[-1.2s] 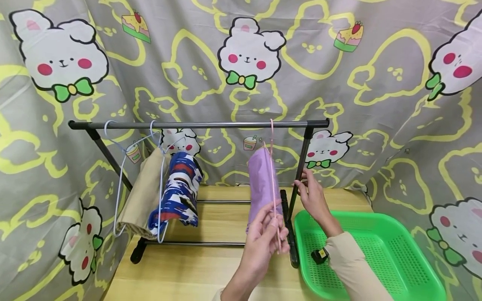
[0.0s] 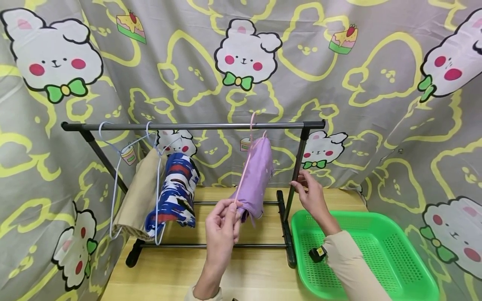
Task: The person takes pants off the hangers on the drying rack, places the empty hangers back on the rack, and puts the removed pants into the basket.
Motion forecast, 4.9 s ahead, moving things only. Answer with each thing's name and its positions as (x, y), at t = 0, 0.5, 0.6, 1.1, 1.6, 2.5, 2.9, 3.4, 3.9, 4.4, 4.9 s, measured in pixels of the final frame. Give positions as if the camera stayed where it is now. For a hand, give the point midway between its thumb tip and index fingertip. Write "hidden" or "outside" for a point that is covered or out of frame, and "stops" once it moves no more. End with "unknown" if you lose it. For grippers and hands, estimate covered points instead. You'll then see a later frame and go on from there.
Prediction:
purple pants: (255, 178) (243, 181) (244, 178) (249, 186) (244, 198) (244, 213) (243, 218) (244, 231) (244, 242) (247, 243) (250, 245)
pink hanger: (248, 165) (236, 169) (236, 165) (238, 171) (236, 184) (237, 199) (238, 204) (241, 214) (245, 218) (246, 214) (250, 216)
left hand: (238, 207) (221, 212) (219, 210) (211, 217) (209, 228) (200, 236) (195, 238) (191, 242) (191, 245) (195, 236) (199, 234)
right hand: (294, 180) (293, 181) (294, 181) (293, 180) (293, 180) (297, 179) (278, 200) (264, 216) (267, 225) (273, 227) (278, 227)

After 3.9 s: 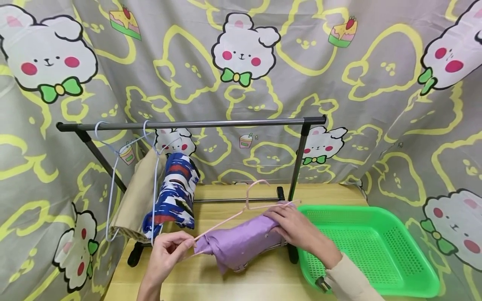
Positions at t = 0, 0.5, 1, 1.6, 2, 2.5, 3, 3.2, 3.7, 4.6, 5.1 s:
purple pants: (245, 240) (248, 241) (252, 243) (254, 243) (254, 244) (253, 242) (254, 243) (251, 246) (250, 249) (304, 236) (317, 242)
pink hanger: (246, 216) (247, 212) (251, 215) (248, 213) (246, 213) (245, 211) (243, 210) (242, 211) (240, 210) (226, 200) (219, 176)
left hand: (192, 245) (196, 235) (200, 234) (200, 231) (202, 231) (202, 227) (199, 227) (199, 226) (198, 226) (189, 231) (187, 214)
right hand: (268, 223) (274, 225) (280, 225) (284, 225) (285, 225) (285, 227) (289, 229) (285, 232) (285, 239) (339, 234) (352, 240)

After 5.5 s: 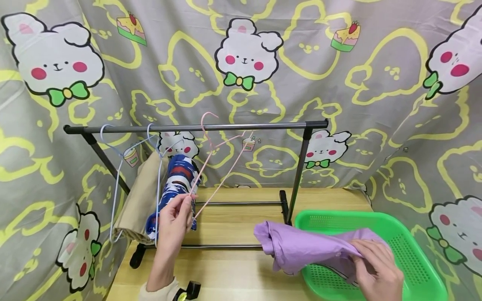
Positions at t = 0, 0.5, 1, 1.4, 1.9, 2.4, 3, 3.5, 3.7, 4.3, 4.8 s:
purple pants: (322, 249) (321, 243) (317, 246) (307, 242) hidden (285, 256) (273, 267) (285, 274) (292, 269) (331, 241) (343, 232)
pink hanger: (215, 164) (216, 165) (221, 169) (215, 175) stops
left hand: (192, 199) (208, 204) (211, 205) (195, 219) (270, 260) (270, 260) (259, 267) (275, 265) (284, 257) (327, 241) (339, 243)
right hand: (356, 249) (360, 249) (356, 248) (349, 248) (330, 248) (315, 251) (307, 268) (321, 270) (333, 262) (376, 243) (386, 236)

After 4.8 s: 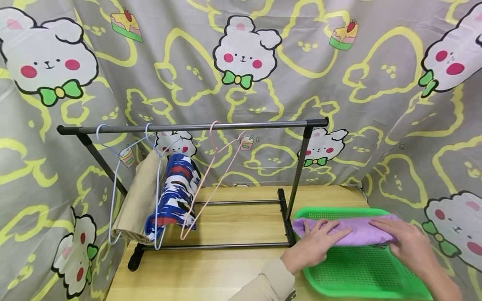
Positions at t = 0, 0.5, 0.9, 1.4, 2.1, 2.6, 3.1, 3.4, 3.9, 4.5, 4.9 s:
purple pants: (351, 232) (350, 229) (348, 246) (351, 260) (352, 263) (368, 261) stops
left hand: (339, 240) (340, 244) (338, 261) unknown
right hand: (384, 233) (381, 231) (373, 250) (368, 265) (357, 247) (339, 221) (318, 189) (306, 175) (298, 169) stops

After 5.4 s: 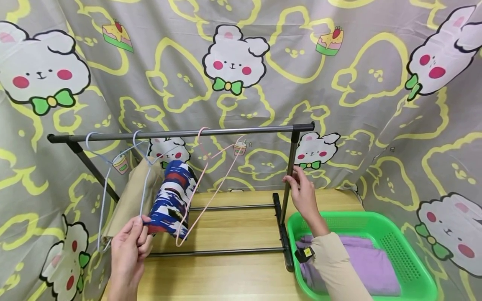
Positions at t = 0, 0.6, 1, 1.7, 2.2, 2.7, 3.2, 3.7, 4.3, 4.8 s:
blue, white and red patterned pants: (172, 200) (171, 199) (170, 197) (163, 193) (165, 210) (173, 228) (189, 243) (201, 252) (214, 255) (222, 263)
light blue hanger: (148, 181) (147, 180) (144, 177) (137, 172) (139, 189) (154, 209) (177, 225) (193, 232) (215, 233) (226, 237)
left hand: (142, 221) (137, 220) (132, 218) (121, 223) (121, 240) (133, 260) (150, 272) (158, 278) (169, 274) (175, 267)
right hand: (288, 173) (289, 174) (288, 173) (288, 173) (288, 173) (288, 173) (288, 173) (289, 188) (241, 235) (244, 249)

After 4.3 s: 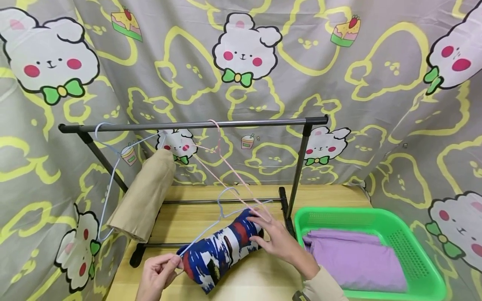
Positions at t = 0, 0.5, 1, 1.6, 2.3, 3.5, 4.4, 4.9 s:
blue, white and red patterned pants: (222, 248) (229, 257) (231, 259) (230, 263) (230, 268) (244, 266) (248, 269) (254, 266)
light blue hanger: (224, 227) (234, 231) (238, 232) (238, 235) (245, 238) (195, 225) (153, 180) (162, 170)
left hand: (178, 266) (184, 259) (184, 256) (186, 259) (192, 263) (148, 263) (125, 223) (139, 205)
right hand: (249, 229) (252, 243) (253, 249) (256, 251) (256, 256) (275, 257) (276, 264) (281, 263)

